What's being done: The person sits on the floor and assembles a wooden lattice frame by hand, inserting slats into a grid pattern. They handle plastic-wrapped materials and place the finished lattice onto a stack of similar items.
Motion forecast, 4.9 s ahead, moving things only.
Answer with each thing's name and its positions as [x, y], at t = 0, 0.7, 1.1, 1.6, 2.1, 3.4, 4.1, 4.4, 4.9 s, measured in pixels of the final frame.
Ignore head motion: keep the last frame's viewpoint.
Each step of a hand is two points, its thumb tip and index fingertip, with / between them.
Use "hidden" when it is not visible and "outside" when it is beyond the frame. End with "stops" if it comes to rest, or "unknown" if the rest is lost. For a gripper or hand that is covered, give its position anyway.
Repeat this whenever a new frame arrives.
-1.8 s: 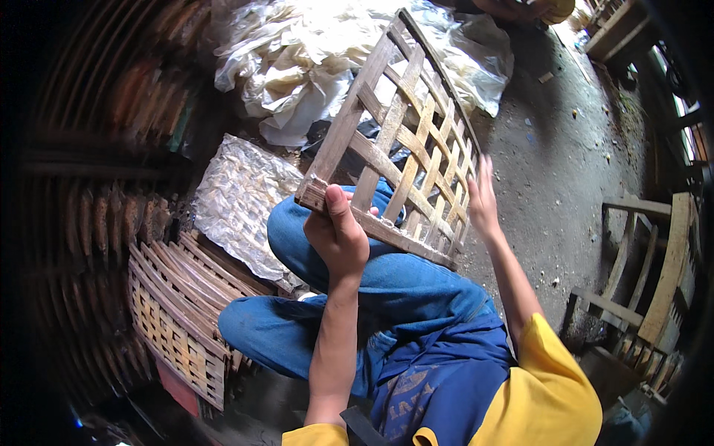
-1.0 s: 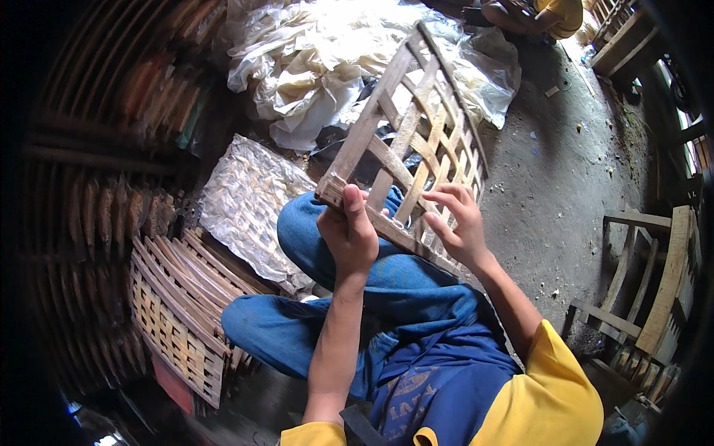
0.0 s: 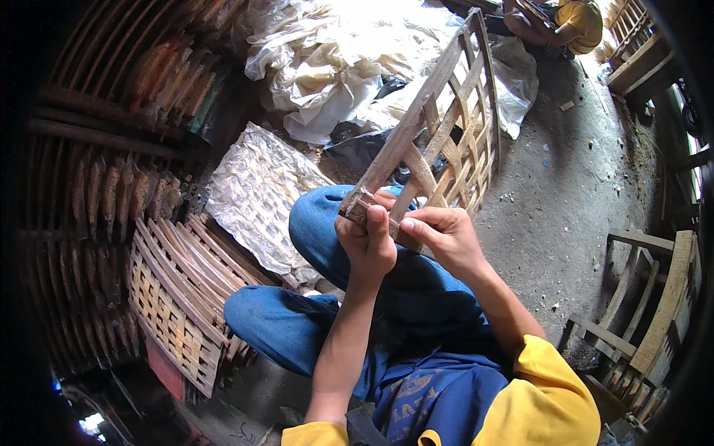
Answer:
woven wooden lattice frame: [444, 147] [437, 149] [432, 144] [440, 143] [412, 151] [231, 201] [262, 206] [267, 200] [267, 200]
black plastic sheet: [357, 154] [357, 154] [357, 154] [357, 154] [357, 154] [357, 154] [357, 154] [357, 154] [374, 150]
left hand: [380, 205]/[397, 210] [336, 202]/[370, 211] [339, 196]/[371, 207] [334, 197]/[364, 208] [375, 171]/[385, 173] [228, 241]/[241, 241] [272, 246]/[266, 260] [265, 254]/[261, 260] [280, 279]/[270, 280]
right hand: [403, 226]/[400, 224] [452, 246]/[451, 238] [435, 260]/[431, 246] [461, 235]/[461, 233] [444, 256]/[464, 204] [288, 147]/[287, 149] [317, 175]/[316, 158] [322, 152]/[316, 130] [415, 123]/[420, 127]

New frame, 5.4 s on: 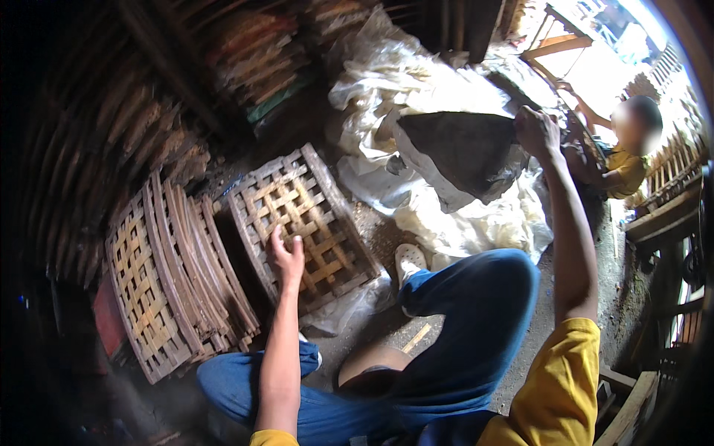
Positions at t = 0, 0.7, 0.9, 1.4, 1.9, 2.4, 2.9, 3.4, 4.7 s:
black plastic sheet: [460, 154] [582, 257] [567, 272] [517, 295] [519, 307] [515, 278] [515, 267] [534, 276] [183, 121]
left hand: [296, 237]/[279, 225] [557, 242]/[570, 236] [540, 268]/[548, 262] [531, 237]/[514, 239] [546, 276]/[541, 271] [531, 219]/[523, 217] [503, 219]/[507, 213] [544, 256]/[544, 250] [104, 30]/[97, 26]
right hand: [519, 124]/[519, 122] [600, 241]/[599, 238] [600, 265]/[608, 256] [521, 329]/[565, 315] [526, 304]/[560, 269] [533, 343]/[537, 335] [561, 281]/[568, 267] [534, 279]/[539, 271] [469, 307]/[469, 301]

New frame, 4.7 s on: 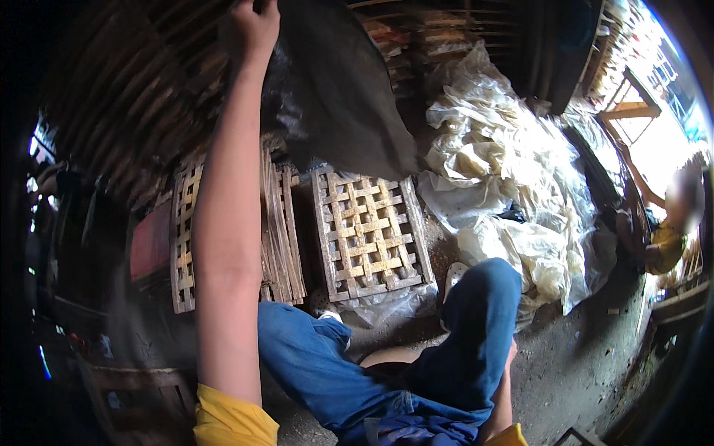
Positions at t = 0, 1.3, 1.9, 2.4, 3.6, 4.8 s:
black plastic sheet: [335, 95] [362, 234] [368, 224] stops
woven wooden lattice frame: [187, 229] [187, 229] [187, 229] [187, 229] [189, 201] [517, 328]
left hand: outside [401, 293]/[406, 286] [387, 302]/[398, 280] [280, 224]/[271, 206] [160, 234]/[165, 219] [510, 315]/[508, 312]
right hand: [495, 337]/[497, 332] [418, 274]/[426, 271] [419, 269]/[427, 267] [407, 239]/[412, 225] [406, 233]/[402, 211] [507, 378]/[518, 368]

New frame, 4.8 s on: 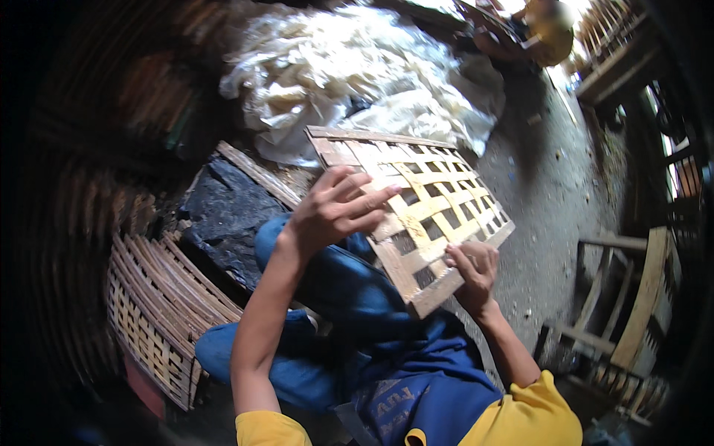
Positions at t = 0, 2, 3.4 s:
woven wooden lattice frame: [422, 206] [375, 233] [378, 224]
left hand: [379, 213]/[373, 211] [347, 230]/[354, 223] [349, 228]/[352, 220]
right hand: [449, 263]/[448, 249] [387, 251]/[387, 244] [381, 246]/[384, 244]

